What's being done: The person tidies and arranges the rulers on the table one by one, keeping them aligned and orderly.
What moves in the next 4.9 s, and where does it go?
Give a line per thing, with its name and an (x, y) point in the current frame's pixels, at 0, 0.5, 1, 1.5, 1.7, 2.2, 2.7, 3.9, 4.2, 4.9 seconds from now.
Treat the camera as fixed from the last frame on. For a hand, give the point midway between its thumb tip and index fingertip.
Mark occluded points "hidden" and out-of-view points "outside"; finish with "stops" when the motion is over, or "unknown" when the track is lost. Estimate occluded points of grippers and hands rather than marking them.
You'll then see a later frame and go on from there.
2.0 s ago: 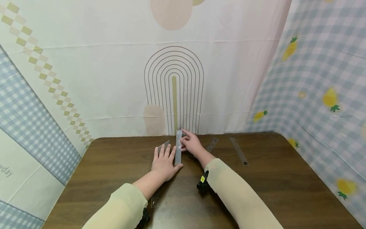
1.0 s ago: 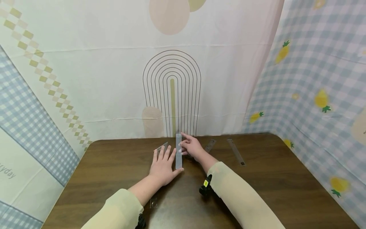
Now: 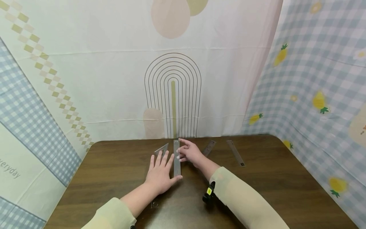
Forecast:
plain translucent straight ruler: (177, 158) (174, 165) (173, 173) (171, 179) (171, 180) (170, 181) (168, 183) stops
left hand: (179, 165) (177, 172) (176, 180) (175, 186) unknown
right hand: (180, 144) (177, 150) (176, 158) (175, 163) (174, 164) (173, 166) (170, 168) (169, 171) stops

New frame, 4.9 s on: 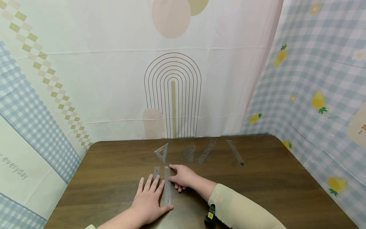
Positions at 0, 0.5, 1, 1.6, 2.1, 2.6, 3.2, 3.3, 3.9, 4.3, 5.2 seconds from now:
plain translucent straight ruler: (168, 184) (168, 184) (168, 184) (167, 169) stops
right hand: (170, 172) (170, 172) (170, 170) (173, 169) (178, 169) (185, 168) (193, 165) (195, 165) (204, 162) (207, 160) (212, 154)

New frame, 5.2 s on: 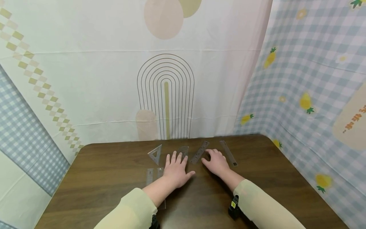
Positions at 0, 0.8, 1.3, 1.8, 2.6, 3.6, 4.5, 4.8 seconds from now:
right hand: (205, 154) (206, 148) (207, 147) (207, 145) (206, 145) (206, 144) (208, 142) (208, 140)

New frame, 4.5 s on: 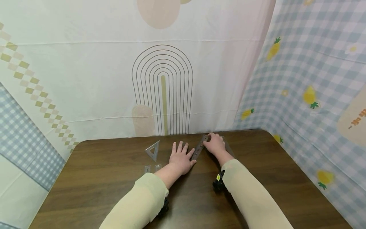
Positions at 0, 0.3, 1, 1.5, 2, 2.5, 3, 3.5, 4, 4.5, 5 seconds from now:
clear ruler with dark patterns: (199, 148) (199, 147) (199, 146) (199, 146) (198, 147) (197, 148) (194, 151) (191, 154) (188, 158) (184, 162) (180, 168)
right hand: (207, 138) (208, 136) (206, 136) (206, 136) (205, 135) (203, 136) (199, 139) (196, 141) (192, 144) (187, 147) (183, 152)

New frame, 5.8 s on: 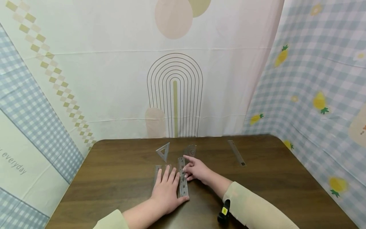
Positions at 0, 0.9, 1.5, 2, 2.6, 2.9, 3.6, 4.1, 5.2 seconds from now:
clear ruler with dark patterns: (183, 177) (179, 181) (179, 182) (176, 181) (176, 180) (177, 181) (176, 180) (175, 181) (178, 179)
right hand: (185, 161) (182, 166) (181, 168) (180, 169) (180, 169) (180, 169) (180, 169) (180, 169) (186, 162)

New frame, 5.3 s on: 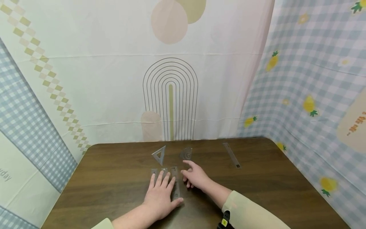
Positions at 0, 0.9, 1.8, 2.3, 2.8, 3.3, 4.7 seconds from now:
left hand: (180, 188) (191, 186) (202, 184) (206, 181) (212, 178) unknown
right hand: (183, 165) (195, 164) (207, 160) (214, 157) (222, 155) (227, 153) (231, 147)

